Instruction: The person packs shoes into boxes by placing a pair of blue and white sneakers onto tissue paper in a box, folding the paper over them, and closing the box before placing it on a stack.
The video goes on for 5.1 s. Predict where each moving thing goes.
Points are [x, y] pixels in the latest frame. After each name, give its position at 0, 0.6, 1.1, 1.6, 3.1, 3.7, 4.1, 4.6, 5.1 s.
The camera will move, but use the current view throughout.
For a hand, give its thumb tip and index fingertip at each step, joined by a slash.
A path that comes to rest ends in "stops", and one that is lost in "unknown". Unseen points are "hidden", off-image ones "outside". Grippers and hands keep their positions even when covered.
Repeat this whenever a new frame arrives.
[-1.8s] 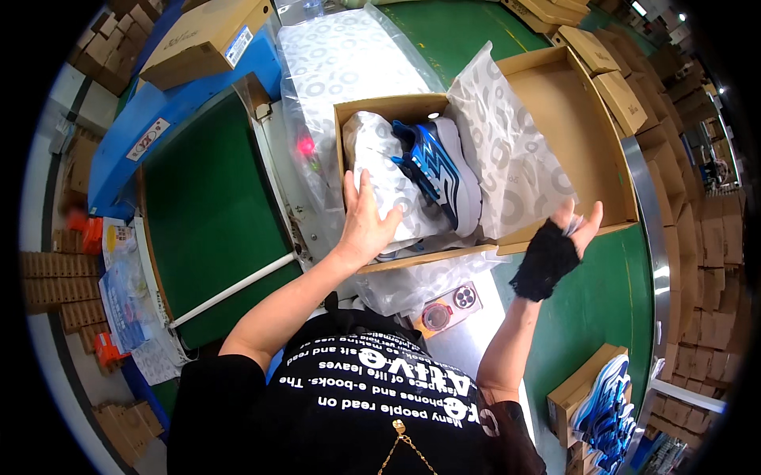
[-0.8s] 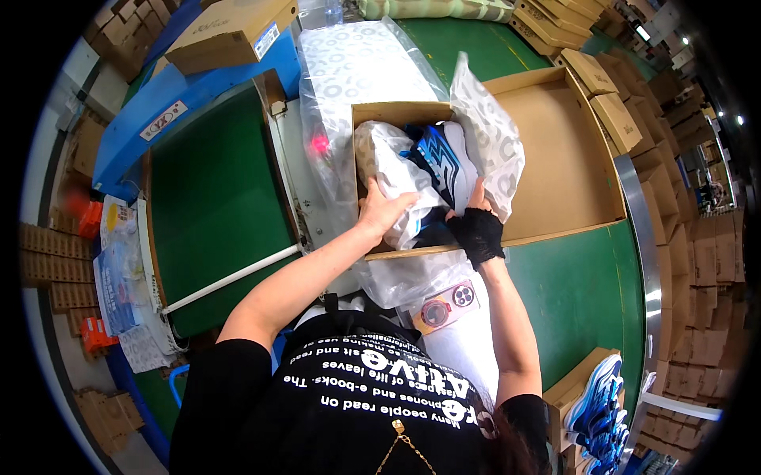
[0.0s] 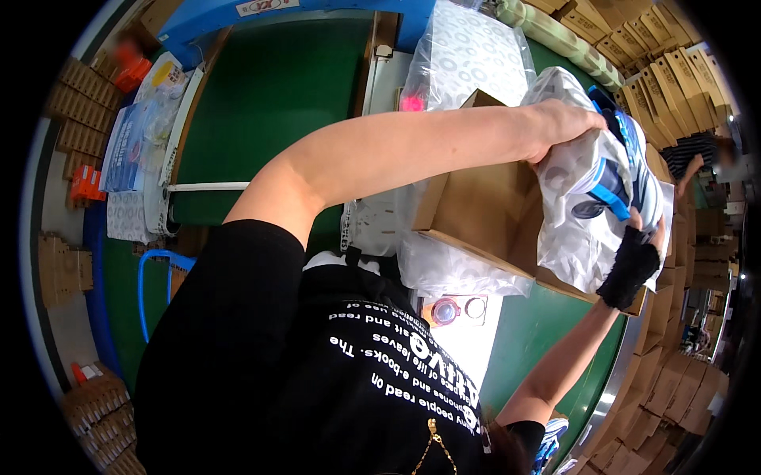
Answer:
brown 361 kids shoebox: [499, 208] [499, 208] [531, 197] [496, 180] [313, 96] outside outside outside hidden
blue and white sneaker: [627, 160] [520, 186] [520, 186] hidden hidden hidden hidden hidden hidden
tissue-wrapped blue sneaker: [579, 160] [478, 173] [472, 174] hidden hidden hidden hidden hidden hidden
brown 361 kids shoebox: outside outside outside outside outside outside [463, 37] [495, 164] [530, 189]
left hand: [608, 130]/[595, 139] [484, 191]/[498, 145] [464, 165]/[446, 135] [459, 150]/[450, 152] [259, 104]/[259, 112] outside [392, 42]/[402, 62] [431, 190]/[428, 148] [479, 199]/[470, 194]
right hand: [633, 208]/[660, 214] [555, 226]/[560, 213] [553, 286]/[554, 282] [480, 262]/[496, 237] [512, 256]/[516, 250] [508, 315]/[510, 316] [537, 246]/[560, 238] [473, 257]/[504, 229] [560, 249]/[568, 247]

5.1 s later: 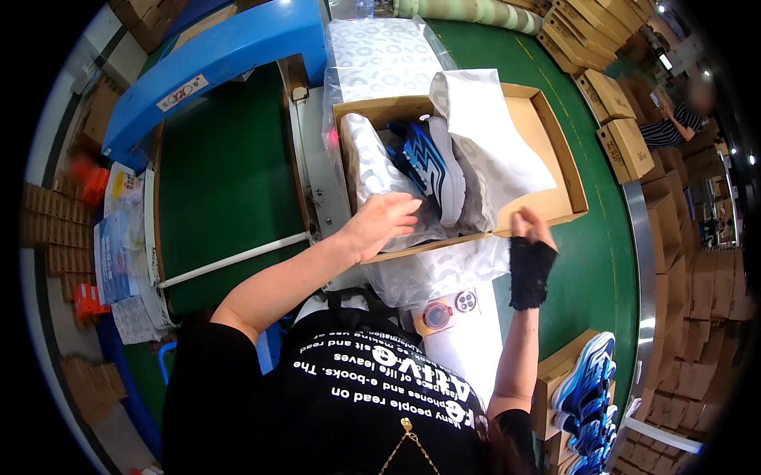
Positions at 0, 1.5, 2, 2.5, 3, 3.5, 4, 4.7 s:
brown 361 kids shoebox: [464, 172] [471, 178] [471, 178] [471, 178] [416, 177] [422, 190] [364, 144] [220, 154]
blue and white sneaker: [434, 169] [459, 72] hidden hidden hidden hidden hidden hidden
tissue-wrapped blue sneaker: [378, 172] [410, 129] hidden hidden hidden hidden hidden hidden
patterned tissue paper sheet: [487, 148] [484, 119] [405, 176] [413, 177] hidden hidden hidden hidden
blue and white sneaker: [580, 370] [580, 370] [580, 370] [580, 370] [580, 370] [580, 370] [580, 370] [586, 353]
left hand: [413, 204]/[410, 200] [399, 146]/[395, 107] [439, 219]/[445, 185] [394, 193]/[375, 148] [357, 174]/[367, 168] [365, 187]/[373, 184] [268, 134]/[298, 133] [295, 129]/[292, 130]
right hand: [516, 218]/[524, 212] [515, 157]/[531, 124] [461, 213]/[493, 180] [483, 273]/[477, 265] [435, 259]/[423, 232] [452, 258]/[474, 236] [486, 237]/[509, 210] [569, 385]/[587, 381]

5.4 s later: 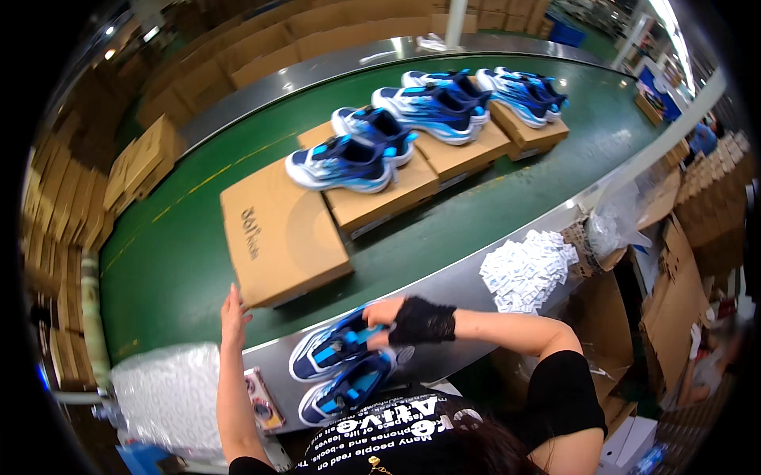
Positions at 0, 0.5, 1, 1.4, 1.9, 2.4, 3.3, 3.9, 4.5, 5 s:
brown 361 kids shoebox: [283, 232] [283, 222] [421, 200] [367, 192] [354, 213] [354, 213] [328, 234] [300, 235] stops
blue and white sneaker: [345, 389] [359, 372] [359, 372] [359, 372] [359, 372] [359, 372] [359, 372] [359, 372] [359, 372] [318, 373]
blue and white sneaker: [337, 347] [358, 330] stops
small white desiccant packet: hidden hidden hidden hidden hidden [487, 295] [282, 269] hidden hidden hidden
patterned tissue paper sheet: hidden hidden hidden hidden hidden hidden [182, 404] [219, 307] [313, 233] [330, 227]
brown 361 kids shoebox: [464, 145] [462, 152] [569, 173] stops
left hand: [234, 289]/[238, 291] [250, 259]/[247, 258] [398, 248]/[376, 228] [318, 241]/[303, 222] [298, 332]/[294, 325] [304, 335]/[299, 324] [193, 410]/[197, 416] [264, 275]/[247, 258] [215, 289]/[214, 296] [229, 307]/[230, 300]
right hand: [378, 339]/[377, 321] [456, 165]/[463, 177] [460, 253]/[462, 226] [420, 233]/[440, 198] [471, 305]/[483, 289] [480, 297]/[485, 294] [317, 331]/[308, 318] [349, 211]/[362, 190] [525, 204]/[559, 189] [361, 378]/[371, 371]

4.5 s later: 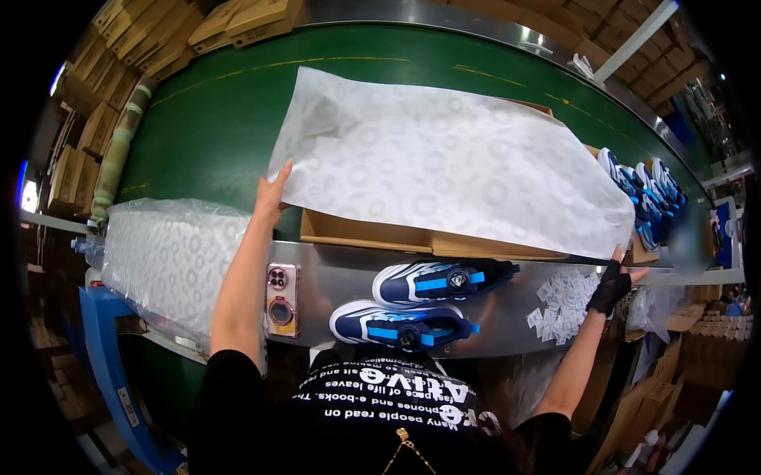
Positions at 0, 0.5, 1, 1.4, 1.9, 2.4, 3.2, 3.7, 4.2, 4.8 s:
brown 361 kids shoebox: [428, 237] [428, 237] [428, 237] [428, 237] [428, 237] [428, 237] [428, 170] [373, 161] [376, 142] [161, 299]
blue and white sneaker: [402, 327] [372, 302] hidden hidden hidden hidden hidden hidden hidden hidden
blue and white sneaker: [442, 283] [442, 283] [442, 283] [442, 283] [447, 281] [347, 177] [395, 159] hidden hidden hidden
patterned tissue paper sheet: [446, 166] [451, 168] [468, 162] [452, 161] [456, 156] [456, 156] [456, 156] hidden hidden hidden
left hand: [292, 166]/[279, 173] [302, 192]/[303, 185] [385, 198]/[384, 180] [387, 222]/[392, 200] [406, 303]/[406, 257] [343, 232]/[324, 203] [400, 172]/[399, 187] [311, 180]/[318, 181] [312, 156]/[336, 161] [181, 323]/[194, 303]
right hand: [613, 250]/[639, 256] [424, 326]/[435, 323] [368, 212]/[368, 205] [493, 219]/[505, 201] [477, 272]/[474, 265] [457, 271]/[450, 255] [458, 242]/[464, 230] [428, 215]/[404, 195] [446, 184]/[423, 152] [566, 228]/[580, 209]

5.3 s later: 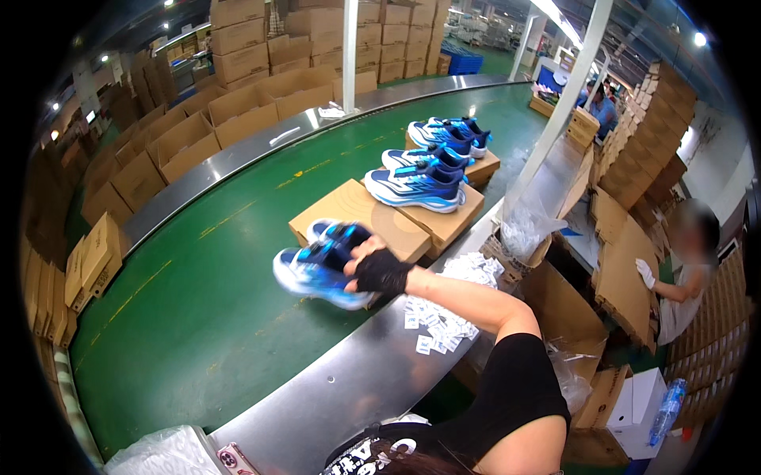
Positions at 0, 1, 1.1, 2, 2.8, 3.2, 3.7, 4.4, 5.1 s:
brown 361 kids shoebox: [363, 220] [318, 258] [291, 273] [281, 302] stops
blue and white sneaker: [323, 275] [331, 421] [331, 421] [331, 421] [331, 421] [331, 421] [331, 421] [303, 432] [240, 382]
blue and white sneaker: [341, 237] [311, 389] stops
small white desiccant packet: hidden hidden hidden [407, 340] [338, 325] hidden hidden hidden hidden
patterned tissue paper sheet: hidden hidden hidden hidden [151, 447] [193, 361] [301, 293] [281, 289] [280, 277]
left hand: [205, 471]/[207, 465] [299, 347]/[286, 326] [299, 349]/[288, 333] outside [138, 458]/[137, 452] [203, 333]/[198, 318] [202, 381]/[173, 375] [190, 373]/[193, 376] [210, 338]/[216, 331]
right hand: [351, 289]/[355, 276] [312, 324]/[297, 304] [308, 304]/[301, 276] [405, 346]/[403, 339] [341, 328]/[339, 318] [251, 310]/[257, 282] [433, 194]/[453, 190] [338, 427]/[340, 419] [255, 357]/[257, 352]

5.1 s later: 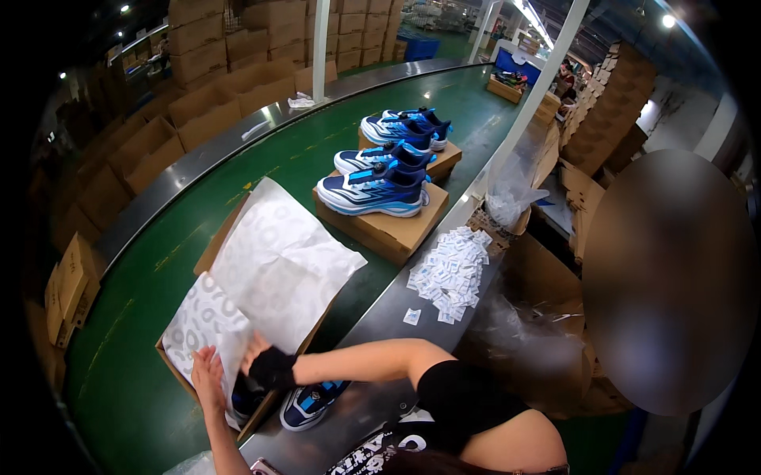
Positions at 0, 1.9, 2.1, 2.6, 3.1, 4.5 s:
brown 361 kids shoebox: [244, 315] [206, 344] [216, 355] [204, 352] [197, 440] hidden
patterned tissue paper sheet: [262, 279] [201, 378] hidden hidden hidden hidden
left hand: [204, 358]/[207, 349] [186, 401]/[196, 389] [203, 395]/[213, 394] [188, 383]/[201, 370] outside [328, 407]/[330, 406]
right hand: [253, 367]/[252, 362] [294, 347]/[263, 333] [289, 353]/[256, 357] [272, 339]/[232, 340] [249, 359]/[204, 361] [370, 185]/[372, 175]

